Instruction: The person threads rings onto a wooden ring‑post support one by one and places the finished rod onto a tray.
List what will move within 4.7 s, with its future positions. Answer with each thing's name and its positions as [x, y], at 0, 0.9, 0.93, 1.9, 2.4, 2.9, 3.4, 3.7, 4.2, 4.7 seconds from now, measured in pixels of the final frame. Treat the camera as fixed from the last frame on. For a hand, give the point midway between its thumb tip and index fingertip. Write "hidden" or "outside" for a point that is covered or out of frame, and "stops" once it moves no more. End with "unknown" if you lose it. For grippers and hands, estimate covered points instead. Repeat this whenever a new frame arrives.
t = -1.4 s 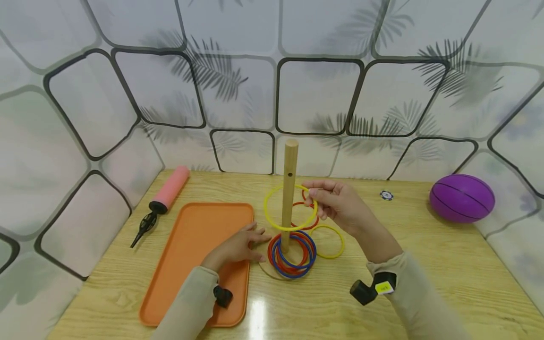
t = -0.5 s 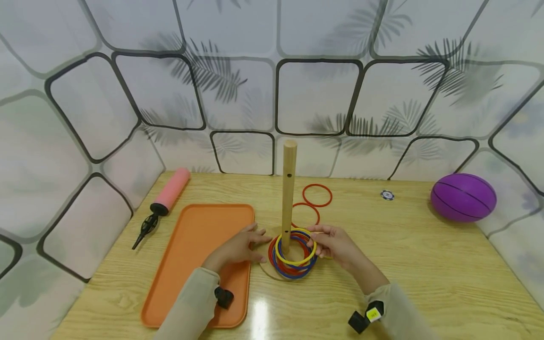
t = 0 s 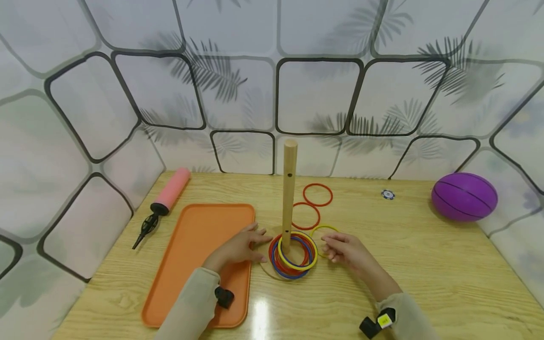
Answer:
yellow plastic ring: [327, 242] [327, 242] [327, 242] [333, 246] [334, 247] [344, 248] [358, 230] [359, 211] [353, 175] [320, 164]
right hand: [322, 238] [343, 233] [343, 232] [337, 232] [341, 233] [351, 234] [368, 215] [371, 195] [367, 162] [337, 149]

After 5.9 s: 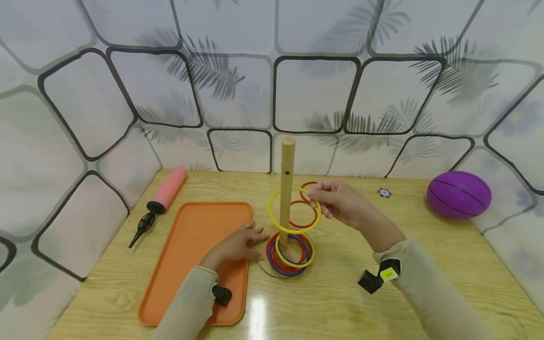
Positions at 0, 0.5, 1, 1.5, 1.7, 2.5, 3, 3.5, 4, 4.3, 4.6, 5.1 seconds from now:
yellow plastic ring: [294, 210] [296, 232] [296, 244] stops
right hand: [310, 195] [309, 218] [306, 232] [314, 234] [321, 233] [339, 225] [323, 213] [312, 210] [313, 211] [312, 211] [312, 210] [321, 205]

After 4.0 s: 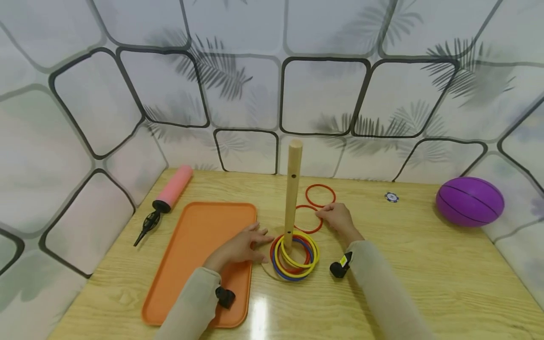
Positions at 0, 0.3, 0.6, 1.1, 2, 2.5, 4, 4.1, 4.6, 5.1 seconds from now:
red plastic ring: [307, 219] [306, 217] [305, 215] [314, 217] [332, 197] [338, 178] [309, 159] [306, 165] [294, 203] [297, 234]
right hand: [318, 214] [318, 214] [318, 213] [326, 208] [343, 183] [357, 161] [331, 142] [327, 148] [310, 189] [308, 221]

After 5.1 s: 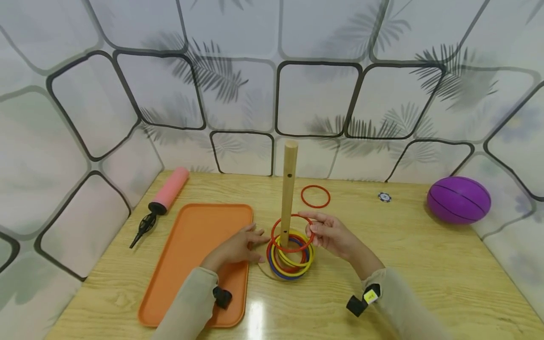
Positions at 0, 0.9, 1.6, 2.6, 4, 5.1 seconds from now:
red plastic ring: [292, 233] [297, 246] stops
red plastic ring: [315, 196] [315, 196] [315, 196] [315, 196] [322, 203] [339, 222]
right hand: [304, 220] [320, 235] [334, 222] [322, 203] [326, 211] [343, 201]

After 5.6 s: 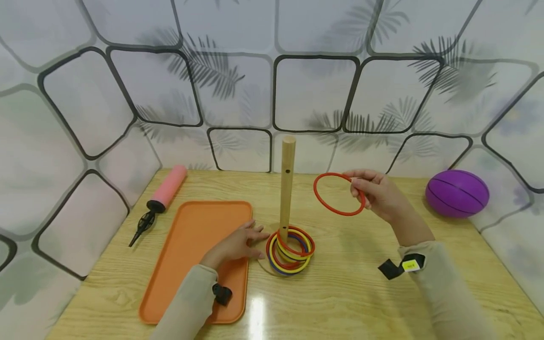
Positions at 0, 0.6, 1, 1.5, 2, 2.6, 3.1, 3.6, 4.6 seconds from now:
red plastic ring: [339, 194] [344, 160] [321, 143] [297, 165] [291, 197] [295, 235] [296, 243] stops
right hand: [349, 179] [355, 145] [337, 128] [313, 148] [306, 181] [306, 220] [309, 232] [325, 240] [291, 202]

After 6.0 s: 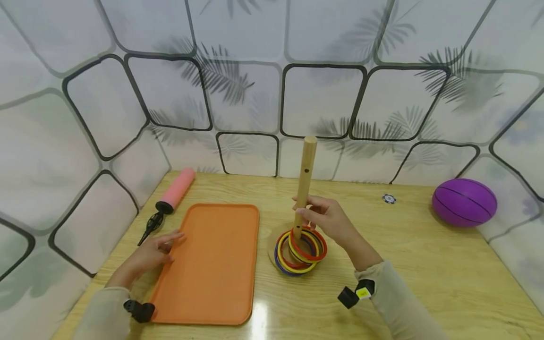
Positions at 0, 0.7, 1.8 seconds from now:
yellow plastic ring: [297, 253] [324, 255] [319, 264]
yellow plastic ring: [305, 246] [333, 249] [327, 257]
red plastic ring: [309, 246] [337, 247] [331, 257]
red plastic ring: [309, 244] [337, 245] [332, 255]
wooden ring post with round base: [301, 205] [331, 202] [326, 213]
orange plastic tray: [210, 261] [255, 264] [315, 270]
left hand: [182, 246] [221, 247] [275, 251]
right hand: [295, 205] [324, 205] [321, 215]

